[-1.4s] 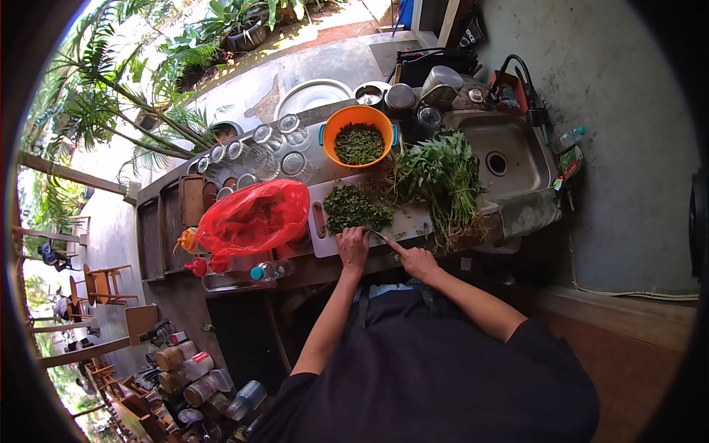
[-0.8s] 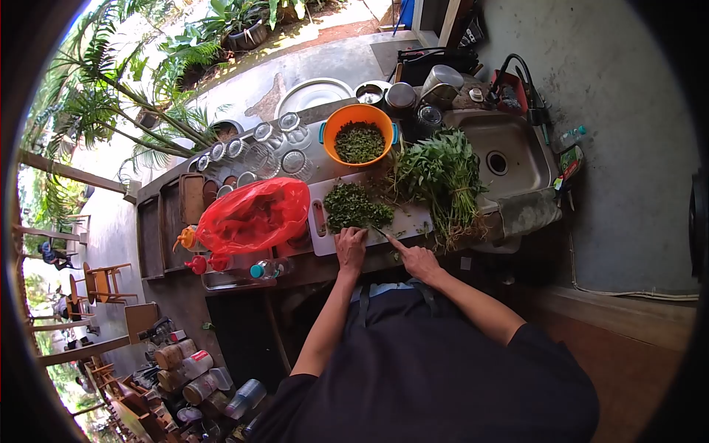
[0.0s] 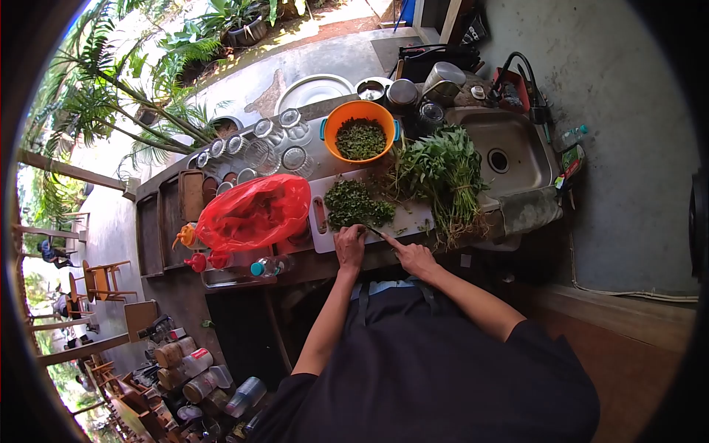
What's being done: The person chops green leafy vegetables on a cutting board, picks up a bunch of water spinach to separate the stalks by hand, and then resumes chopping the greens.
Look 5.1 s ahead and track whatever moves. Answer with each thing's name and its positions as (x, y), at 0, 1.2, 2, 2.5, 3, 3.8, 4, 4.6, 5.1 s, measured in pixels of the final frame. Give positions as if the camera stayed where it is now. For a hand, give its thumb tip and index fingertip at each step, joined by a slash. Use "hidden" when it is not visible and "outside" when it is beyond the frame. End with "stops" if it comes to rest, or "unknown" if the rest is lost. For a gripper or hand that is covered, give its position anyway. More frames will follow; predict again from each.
kitchen knife with black handle: (383, 236) (386, 237) (408, 224) (397, 224) (384, 222) (387, 216) (404, 220) (382, 228) (401, 223)
left hand: (365, 231)/(363, 227) (369, 231)/(367, 227) (371, 228)/(366, 225) (358, 238)/(354, 238) (349, 238)/(346, 236) stops
right hand: (402, 251)/(384, 229) (407, 251)/(389, 232) (413, 242)/(412, 217) (402, 247)/(401, 223) (382, 239)/(386, 218) (388, 236)/(387, 214) (407, 231)/(412, 225) (382, 240)/(389, 237) (414, 221)/(412, 217)

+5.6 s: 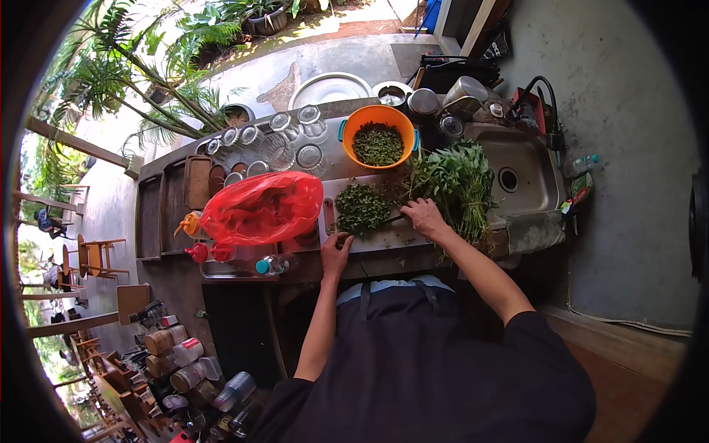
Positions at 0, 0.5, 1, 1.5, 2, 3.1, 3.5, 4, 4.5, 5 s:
kitchen knife with black handle: (397, 218) (400, 233) (388, 228) (392, 212) (405, 217) (411, 218) stops
small bunch of water spinach stalks: hidden hidden hidden hidden hidden (450, 212) (438, 201) (430, 205) (418, 207) (423, 206)
left hand: (352, 235)/(347, 231) (349, 234)/(347, 231) (348, 232)/(346, 231) (348, 232)/(346, 233) (349, 232)/(346, 231) (359, 228)/(354, 229) (438, 215)/(435, 215) (433, 223)/(429, 225) (417, 231)/(419, 232) (424, 228)/(424, 229)
right hand: (414, 215)/(406, 210) (413, 232)/(413, 228) (406, 229)/(402, 222) (411, 209)/(404, 206) (409, 226)/(412, 219) (453, 222)/(456, 219) (440, 234)/(440, 231) (455, 223)/(456, 218) (447, 220)/(453, 216) (461, 218)/(459, 221)

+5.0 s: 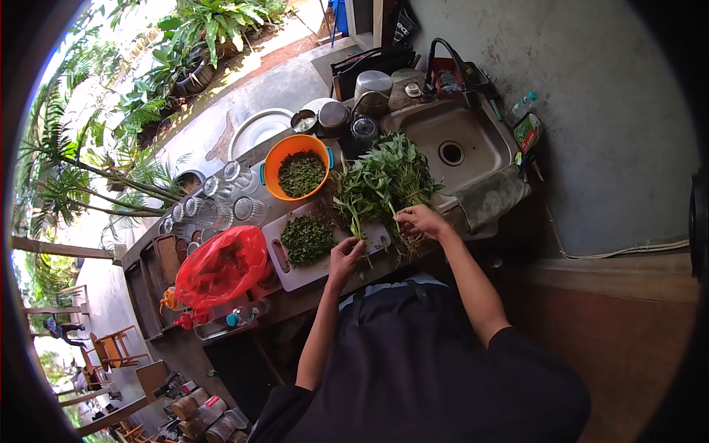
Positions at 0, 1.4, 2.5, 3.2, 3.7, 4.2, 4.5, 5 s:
small bunch of water spinach stalks: (353, 218) (362, 216) (328, 227) (319, 227) (308, 229) (312, 226) (309, 225) (316, 223)
left hand: (362, 239)/(364, 239) (371, 236)/(373, 233) (341, 251)/(344, 246) (341, 248)/(340, 245) (325, 245)/(323, 245) (330, 242)/(327, 244) (328, 237)/(325, 240) (327, 243)/(329, 235)
right hand: (396, 216)/(396, 219) (374, 239)/(375, 234) (353, 202)/(356, 197) (340, 240)/(341, 236) (351, 203)/(353, 200) (338, 238)/(342, 234) (339, 253)/(341, 245) (346, 250)/(336, 254)

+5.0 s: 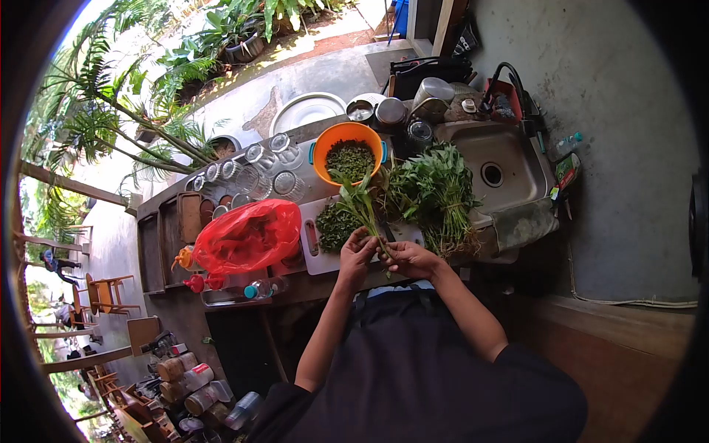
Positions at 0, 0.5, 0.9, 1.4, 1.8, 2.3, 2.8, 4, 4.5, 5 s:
small bunch of water spinach stalks: (363, 213) (358, 212) (362, 214) (355, 213) (369, 208) (351, 213) (354, 219) (349, 219) (339, 230) (332, 239)
left hand: (371, 235)/(373, 227) (374, 237)/(377, 231) (374, 240)/(376, 233) (367, 236)/(369, 229) (376, 238)/(378, 230) (361, 234)/(364, 227) (362, 242)/(367, 234) (365, 236)/(367, 230) (354, 233)/(354, 228) (348, 234)/(346, 231)
right hand: (389, 245)/(378, 247) (383, 239)/(380, 231) (377, 233)/(378, 230) (393, 229)/(391, 230) (376, 226)/(375, 220) (379, 227)/(379, 228) (404, 202)/(406, 200) (374, 246)/(375, 241) (388, 241)/(386, 240) (381, 236)/(379, 236)

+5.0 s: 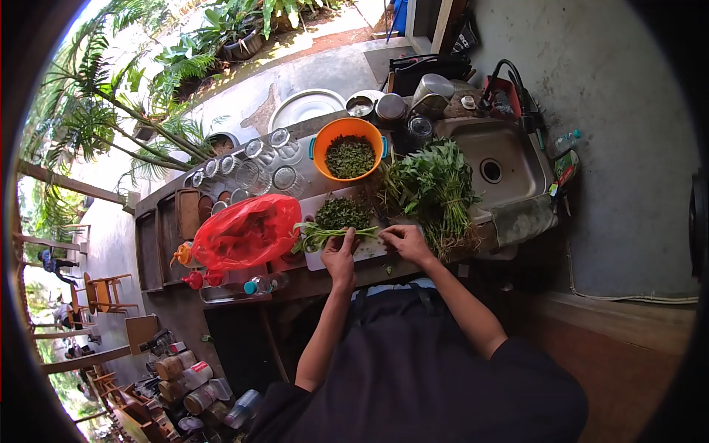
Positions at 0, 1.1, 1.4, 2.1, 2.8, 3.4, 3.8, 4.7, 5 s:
kitchen knife with black handle: (383, 221) (383, 221) (383, 221) (383, 221) (384, 220) (385, 220) (393, 220) (404, 243) (386, 259)
small bunch of water spinach stalks: (332, 234) (325, 234) (326, 234) (325, 245) (327, 264) (333, 273) (335, 265) stops
left hand: (349, 229)/(347, 226) (346, 233)/(344, 230) (347, 233)/(345, 229) (339, 242)/(337, 238) (354, 251)/(351, 239) (346, 261)/(342, 255) (352, 250)/(349, 244) (347, 255)/(344, 249) (345, 253)/(341, 248)
right hand: (382, 231)/(380, 231) (408, 213)/(408, 203) (401, 214)/(405, 202) (367, 238)/(365, 241) (362, 241)/(363, 243) (385, 228)/(393, 215) (399, 231)/(405, 222) (414, 254)/(417, 244) (401, 267)/(402, 257)

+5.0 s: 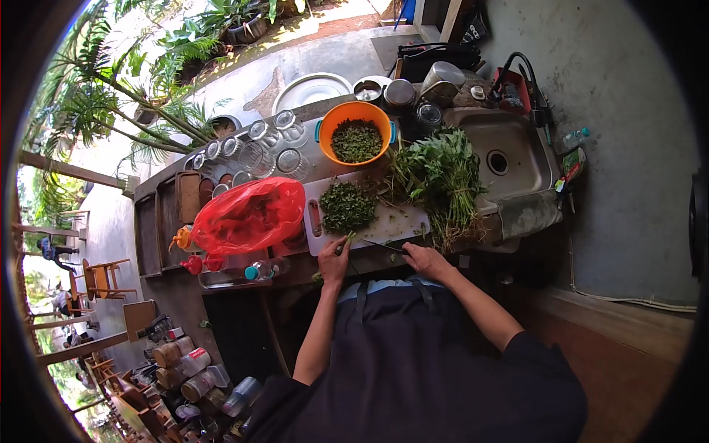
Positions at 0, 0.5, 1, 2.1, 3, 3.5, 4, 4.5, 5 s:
kitchen knife with black handle: (391, 247) (413, 217) (414, 215) (422, 210) (406, 212) (407, 212) (387, 242) stops
left hand: (349, 240)/(345, 234) (356, 240)/(354, 233) (361, 239)/(359, 233) (362, 237)/(361, 231) (359, 237)/(359, 231) (362, 234)/(361, 227) stops
right hand: (406, 255)/(407, 246) (431, 228)/(435, 221) (429, 220)/(429, 212) (440, 207)/(437, 201) (421, 214)/(422, 206) (418, 223)/(421, 214) (406, 256)/(390, 237) stops

